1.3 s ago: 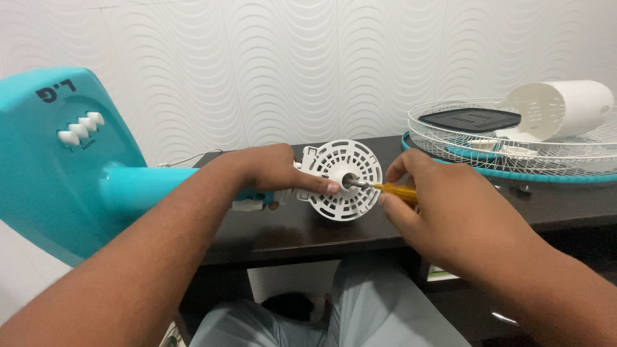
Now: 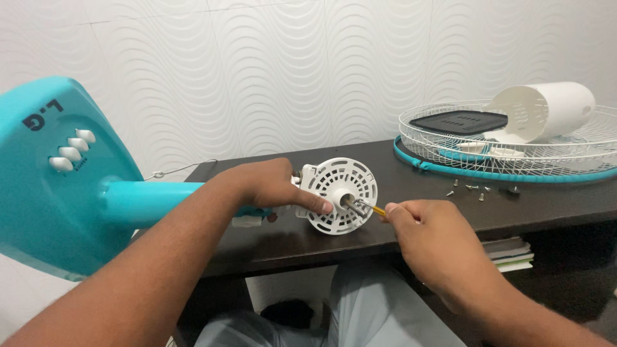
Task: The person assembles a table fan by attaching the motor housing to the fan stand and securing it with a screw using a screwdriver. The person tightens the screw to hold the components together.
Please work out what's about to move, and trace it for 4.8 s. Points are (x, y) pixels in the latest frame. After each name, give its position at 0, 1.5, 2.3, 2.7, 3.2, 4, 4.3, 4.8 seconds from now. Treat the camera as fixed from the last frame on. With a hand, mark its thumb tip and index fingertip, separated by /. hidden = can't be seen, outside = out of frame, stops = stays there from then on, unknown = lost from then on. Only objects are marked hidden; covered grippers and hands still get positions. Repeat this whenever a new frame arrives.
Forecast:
teal table fan with white motor housing: (149, 203) (151, 203) (148, 192) stops
yellow-handled screwdriver: (382, 212) (378, 210) (392, 202) (401, 225) stops
left hand: (329, 215)/(294, 208) (330, 215)/(292, 208) (328, 166)/(301, 202) (327, 162)/(292, 208) (318, 157)/(292, 196) (284, 209)/(289, 186) (284, 211)/(286, 197) (285, 211)/(286, 199)
right hand: (394, 209)/(390, 225) (377, 206)/(379, 225) (401, 204)/(391, 190) (381, 161)/(361, 161) (361, 162)/(338, 166) (363, 164)/(365, 154) (313, 222)/(370, 142) (314, 218)/(359, 139)

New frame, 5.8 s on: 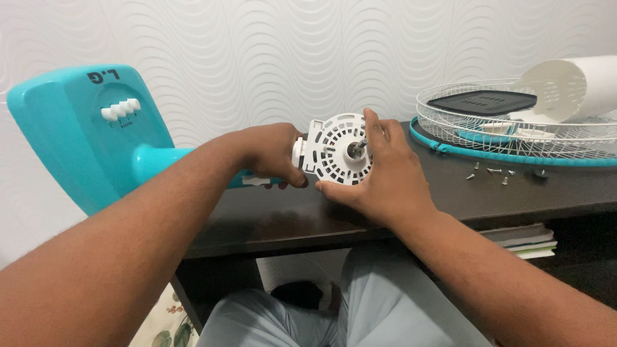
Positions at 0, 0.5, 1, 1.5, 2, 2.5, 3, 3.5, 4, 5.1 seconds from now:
right hand: (327, 188)/(373, 110) (327, 191)/(372, 112) (327, 190)/(369, 107) (332, 199)/(377, 99) (505, 183)/(526, 176) (440, 137)/(450, 135) (363, 124)/(359, 114) (364, 133)/(363, 123) (363, 136)/(357, 128) (360, 139)/(362, 131)

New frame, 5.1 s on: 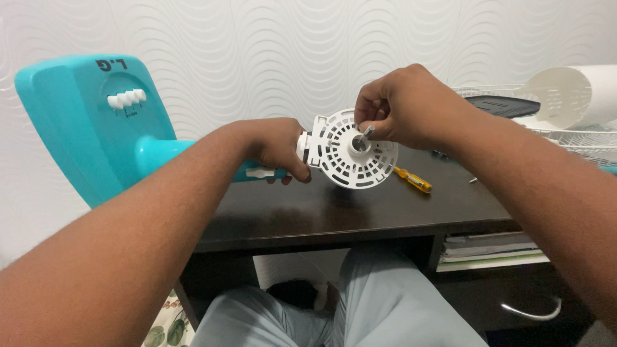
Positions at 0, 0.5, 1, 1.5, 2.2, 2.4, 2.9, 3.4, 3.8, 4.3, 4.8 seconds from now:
right hand: (364, 137)/(366, 130) (364, 126)/(361, 121) (363, 126)/(364, 118) (359, 122)/(363, 119) (359, 117)/(356, 106) (361, 119)/(355, 111) (358, 125)/(348, 113) (370, 132)/(365, 120) (362, 123)/(363, 120) (365, 130)/(360, 125) (368, 135)/(363, 125)

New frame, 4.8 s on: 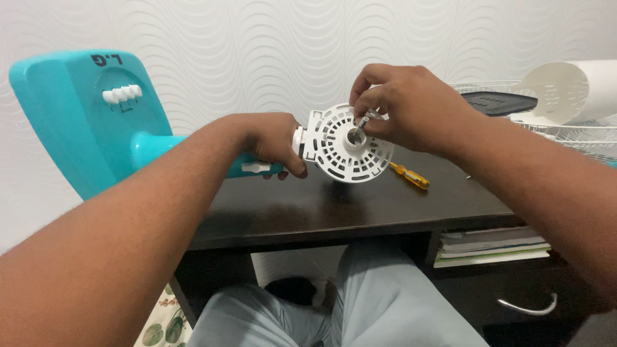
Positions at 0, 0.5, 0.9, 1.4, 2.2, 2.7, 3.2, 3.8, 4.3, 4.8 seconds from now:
right hand: (366, 131)/(361, 121) (364, 119)/(364, 115) (360, 123)/(363, 116) (357, 121)/(361, 115) (370, 120)/(363, 115) (366, 127)/(363, 126) (363, 131)/(365, 127) (362, 127)/(358, 118) (368, 136)/(368, 122) (364, 123)/(368, 118)

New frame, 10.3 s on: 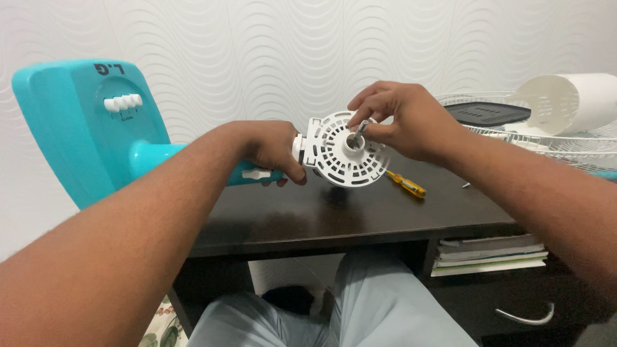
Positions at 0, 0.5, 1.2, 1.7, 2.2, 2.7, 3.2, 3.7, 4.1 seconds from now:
right hand: (361, 133)/(351, 129) (357, 119)/(357, 117) (362, 129)/(349, 118) (361, 138)/(345, 133) (365, 136)/(362, 124) (373, 111)/(366, 98) (362, 124)/(358, 117) (365, 129)/(364, 124) (362, 129)/(362, 117)

